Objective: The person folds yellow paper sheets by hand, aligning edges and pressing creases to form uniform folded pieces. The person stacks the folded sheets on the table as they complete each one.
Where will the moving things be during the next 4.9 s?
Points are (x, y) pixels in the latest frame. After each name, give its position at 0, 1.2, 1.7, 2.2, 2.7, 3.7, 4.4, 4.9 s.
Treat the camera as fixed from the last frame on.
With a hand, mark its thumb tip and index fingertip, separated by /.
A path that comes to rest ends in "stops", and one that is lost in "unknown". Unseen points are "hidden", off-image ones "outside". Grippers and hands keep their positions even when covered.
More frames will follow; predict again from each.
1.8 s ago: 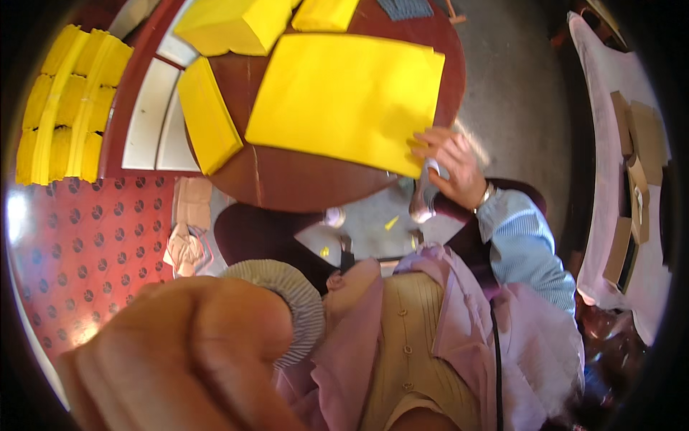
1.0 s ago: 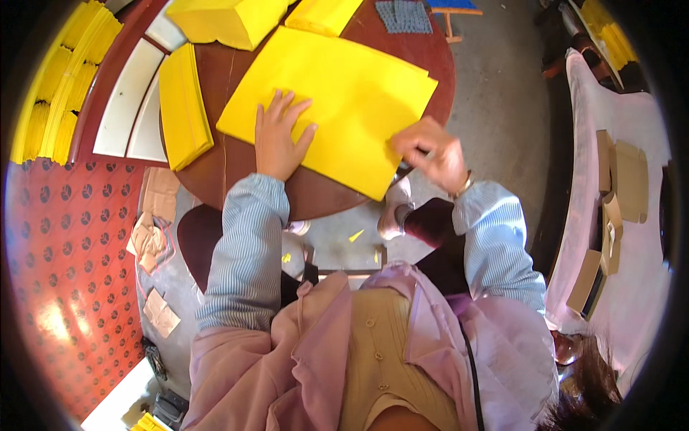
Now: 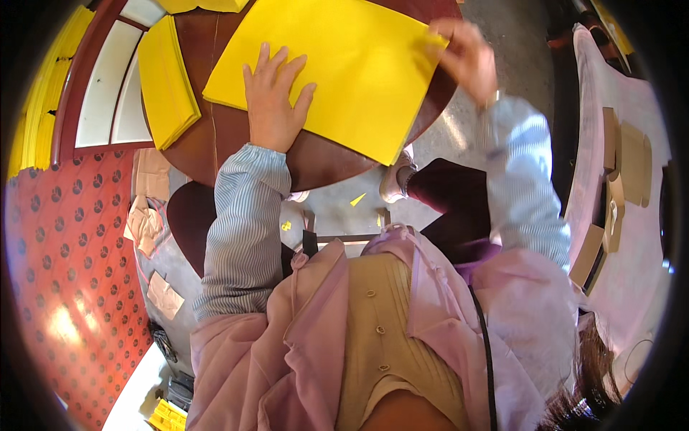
stack of large flat yellow paper sheets: (332, 67) (334, 72) (329, 72) (319, 59) (329, 56) (324, 59) (310, 60) (317, 62)
left hand: (307, 83)/(307, 62) (294, 103)/(298, 94) (263, 91)/(256, 82) (257, 87)/(252, 73) (236, 83)/(231, 75) (208, 94)/(221, 80) (180, 116)/(183, 93) (191, 127)/(195, 112)
right hand: (430, 46)/(432, 34) (399, 151)/(374, 138) (407, 154)/(383, 133) (393, 144)/(389, 119) (395, 138)/(388, 114) (399, 132)/(394, 102) (298, 60)/(282, 46) (262, 48)/(255, 32)

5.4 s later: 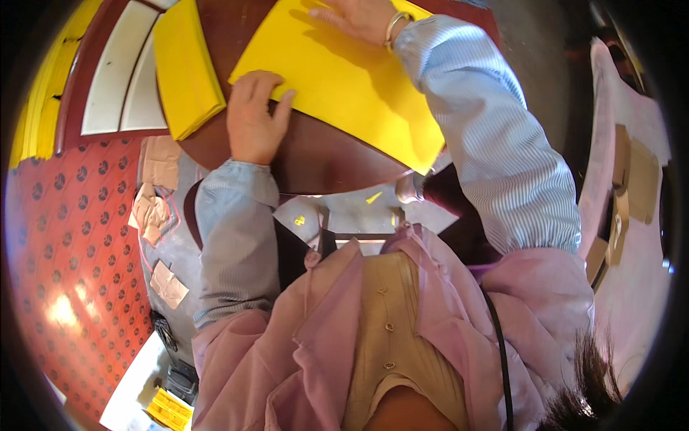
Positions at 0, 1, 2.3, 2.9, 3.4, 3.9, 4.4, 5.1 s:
stack of large flat yellow paper sheets: (350, 67) (374, 67) (367, 60) (374, 63) (378, 67) (375, 68) (371, 63) (372, 62)
left hand: (289, 95)/(279, 83) (342, 94)/(340, 77) (400, 143)/(404, 131) (406, 158)/(414, 139) (394, 149)/(414, 131) (380, 156)/(408, 128) (391, 152)/(402, 126) (400, 144)/(397, 122)
right hand: (312, 15)/outside (433, 116)/(423, 94) (460, 55)/(456, 36) (470, 7)/outside (439, 159)/(422, 148) (426, 168)/(424, 157) (426, 152)/(424, 143) (423, 159)/(429, 149)

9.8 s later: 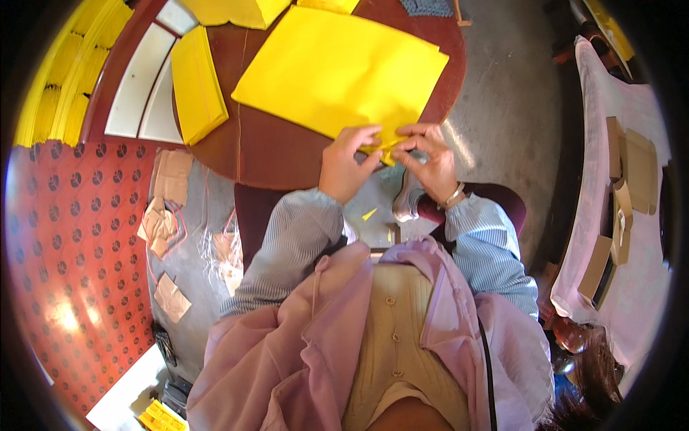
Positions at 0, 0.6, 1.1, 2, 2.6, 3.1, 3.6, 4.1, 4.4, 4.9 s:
left hand: (378, 153)/(376, 129) (382, 160)/(384, 147) (375, 142)/(370, 132) (373, 137)/(367, 127) (373, 148)/(375, 129) (371, 143)/(372, 127) (373, 144)/(374, 125) (373, 151)/(377, 126) (374, 144)/(374, 127) (368, 147)/(373, 131)
right hand: (396, 154)/(398, 147) (422, 13)/(428, 2) (427, 131)/(426, 124) (400, 164)/(395, 154) (395, 152)/(396, 143) stops

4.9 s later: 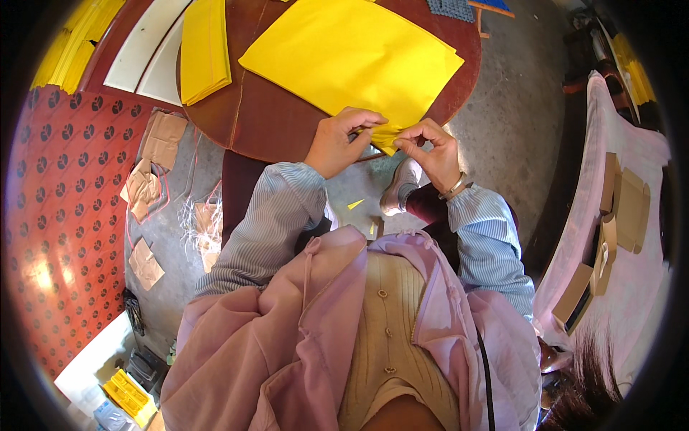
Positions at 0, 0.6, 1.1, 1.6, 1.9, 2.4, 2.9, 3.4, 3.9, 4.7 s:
left hand: (369, 134)/(376, 119) (370, 140)/(380, 121) (380, 140)/(382, 119) (370, 140)/(380, 134) (368, 145)/(380, 139) (372, 137)/(376, 126) (375, 124)/(368, 111) (374, 132)/(374, 114) stops
right hand: (398, 145)/(401, 138) (397, 145)/(400, 137) (394, 133)/(398, 126) (393, 125)/(397, 120) (438, 15)/(448, 3) (428, 104)/(432, 101) (397, 156)/(393, 144) (396, 145)/(397, 139) (405, 151)/(407, 144) (396, 143)/(396, 136)

